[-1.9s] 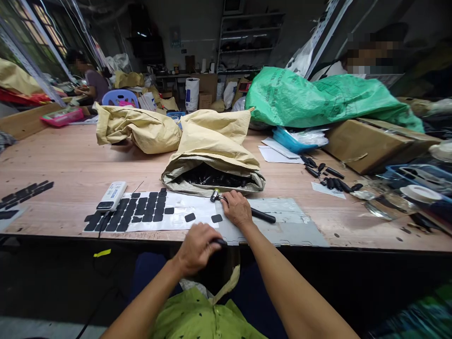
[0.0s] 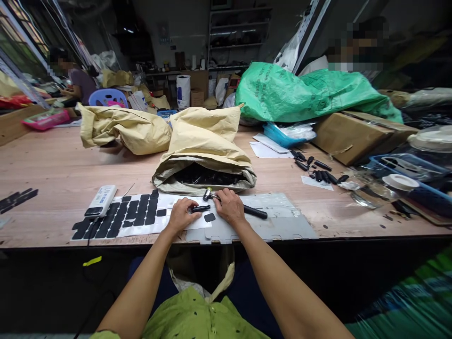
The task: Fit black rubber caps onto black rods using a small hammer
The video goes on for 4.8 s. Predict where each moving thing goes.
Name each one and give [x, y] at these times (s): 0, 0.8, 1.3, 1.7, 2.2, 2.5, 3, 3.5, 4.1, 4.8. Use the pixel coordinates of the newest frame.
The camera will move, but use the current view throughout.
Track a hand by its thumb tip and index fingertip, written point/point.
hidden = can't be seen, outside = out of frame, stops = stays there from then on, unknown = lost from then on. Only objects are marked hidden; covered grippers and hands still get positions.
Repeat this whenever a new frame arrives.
small hammer with black handle: [237, 205] [228, 219] [234, 224] [239, 208] [237, 205] [237, 205] [237, 205] [237, 205] [237, 206] [230, 222]
black rod: [200, 209] [197, 209] [197, 210] [200, 212] [205, 218] [217, 272] hidden hidden hidden hidden
left hand: [199, 212]/[198, 208] [201, 214]/[200, 211] [201, 214]/[200, 210] [201, 215]/[199, 210] [204, 220]/[204, 218] [215, 274]/[215, 273] [225, 235]/[226, 236] [199, 171]/[196, 174] [200, 214]/[200, 210] [201, 214]/[200, 212]
right hand: [215, 199]/[216, 196] [206, 208]/[203, 206] [212, 210]/[209, 209] [218, 199]/[216, 197] [217, 198]/[217, 197] [217, 199]/[217, 197] [217, 199]/[218, 196] [217, 199]/[217, 196] [218, 198]/[217, 195] [208, 211]/[204, 208]

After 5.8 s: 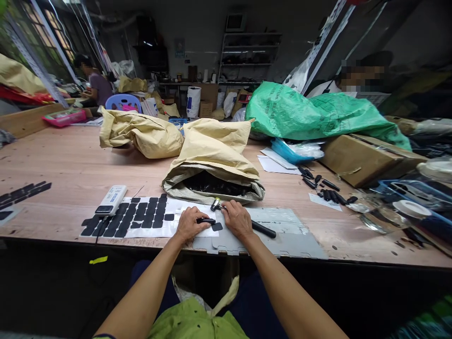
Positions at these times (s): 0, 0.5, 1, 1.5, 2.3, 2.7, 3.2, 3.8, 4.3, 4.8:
small hammer with black handle: [244, 219] [244, 218] [243, 219] [243, 218] [244, 218] [237, 228] [241, 233] [243, 220] stops
black rod: [205, 220] [226, 284] hidden hidden hidden hidden hidden hidden hidden hidden
black rod: hidden hidden hidden hidden [203, 218] [203, 219] [202, 219] [203, 219] [212, 241] [219, 279]
left hand: [209, 223]/[209, 218] [225, 283]/[226, 284] [218, 304]/[223, 289] [210, 187]/[208, 183] [205, 221]/[204, 217] [204, 222]/[204, 217] [204, 222]/[205, 218] [206, 223]/[205, 217] [212, 242]/[213, 242] [218, 282]/[216, 276]
right hand: [224, 209]/[223, 206] [223, 208]/[223, 206] [223, 208]/[223, 206] [223, 209]/[224, 206] [224, 208]/[222, 205] [216, 214]/[211, 210] [220, 218]/[216, 215] [223, 208]/[220, 206] stops

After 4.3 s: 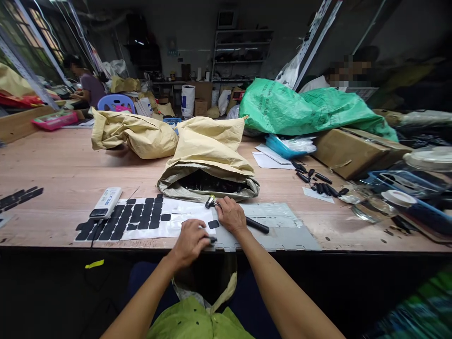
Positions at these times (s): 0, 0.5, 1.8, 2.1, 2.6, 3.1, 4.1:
small hammer with black handle: [238, 216] [238, 216] [238, 217] [237, 217] [237, 216] [234, 232] [237, 226]
black rod: [209, 239] [217, 276] hidden hidden hidden hidden hidden
black rod: hidden hidden hidden [191, 200] [200, 222] stops
left hand: [208, 240]/[210, 240] [216, 279]/[214, 273] [189, 181]/[184, 184] [192, 203]/[190, 204] [201, 225]/[200, 220] stops
right hand: [217, 206]/[217, 203] [217, 206]/[217, 203] [217, 206]/[217, 204] [217, 206]/[217, 204] [217, 206]/[217, 204] [214, 218]/[210, 212] [221, 213]/[218, 208]

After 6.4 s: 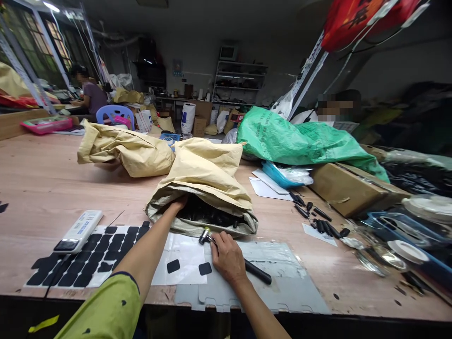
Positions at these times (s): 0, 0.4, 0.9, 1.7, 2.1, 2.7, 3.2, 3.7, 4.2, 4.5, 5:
small hammer with black handle: [237, 258] [236, 258] [235, 257] [234, 257] [236, 276] [233, 301] [239, 273] [237, 261] stops
black rod: hidden hidden [184, 252] [191, 260] [191, 262] [191, 262] [191, 262] [192, 279] hidden hidden hidden
black rod: hidden hidden hidden [178, 224] [178, 224] [178, 224] [178, 224] [178, 224] [178, 224] [179, 223] [188, 262]
left hand: [189, 188]/[187, 190] [197, 209]/[193, 214] [182, 230]/[185, 212] [193, 264]/[192, 260] [193, 265]/[193, 260] [191, 265]/[193, 262] [191, 266]/[191, 263] [195, 287]/[194, 282] [198, 280]/[193, 280] [182, 225]/[177, 223] [192, 267]/[191, 261]
right hand: [214, 242]/[212, 240] [214, 243]/[212, 239] [213, 243]/[212, 239] [215, 245]/[217, 238] [219, 254]/[217, 253] [212, 278]/[207, 264] [220, 254]/[217, 245] [219, 247]/[217, 241] stops

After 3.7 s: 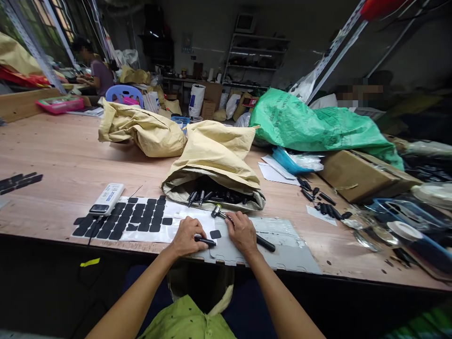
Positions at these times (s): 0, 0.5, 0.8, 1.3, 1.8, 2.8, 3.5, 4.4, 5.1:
small hammer with black handle: [244, 230] [244, 229] [244, 229] [243, 229] [236, 247] [240, 231] [240, 226] stops
black rod: [192, 198] [192, 198] [192, 197] [201, 228] [202, 228] [201, 229] [217, 282] hidden hidden
black rod: hidden hidden hidden hidden hidden hidden hidden [199, 195] [201, 227]
left hand: [207, 247]/[207, 243] [211, 240]/[207, 241] [195, 199]/[190, 198] [205, 232]/[203, 228] [204, 232]/[203, 228] [204, 232]/[202, 229] [216, 287]/[215, 278] [204, 197]/[197, 194] [202, 230]/[201, 226]
right hand: [228, 219]/[226, 214] [229, 218]/[226, 214] [228, 218]/[227, 214] [228, 218]/[227, 214] [219, 231]/[214, 225] [224, 219]/[222, 215] stops

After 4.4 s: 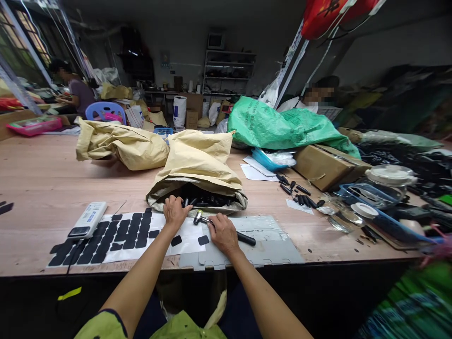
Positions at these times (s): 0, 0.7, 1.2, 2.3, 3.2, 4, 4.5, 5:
small hammer with black handle: [225, 230] [225, 230] [220, 245] [226, 229] stops
black rod: [186, 203] [189, 236] [188, 236] [189, 237] [206, 302] hidden hidden hidden
left hand: [191, 205]/[183, 203] [191, 239]/[189, 235] [190, 239]/[189, 234] [191, 240]/[188, 236] [202, 307]/[202, 299] unknown
right hand: [211, 223]/[209, 220] [213, 223]/[210, 220] [205, 235]/[199, 231] [212, 222]/[209, 220] stops

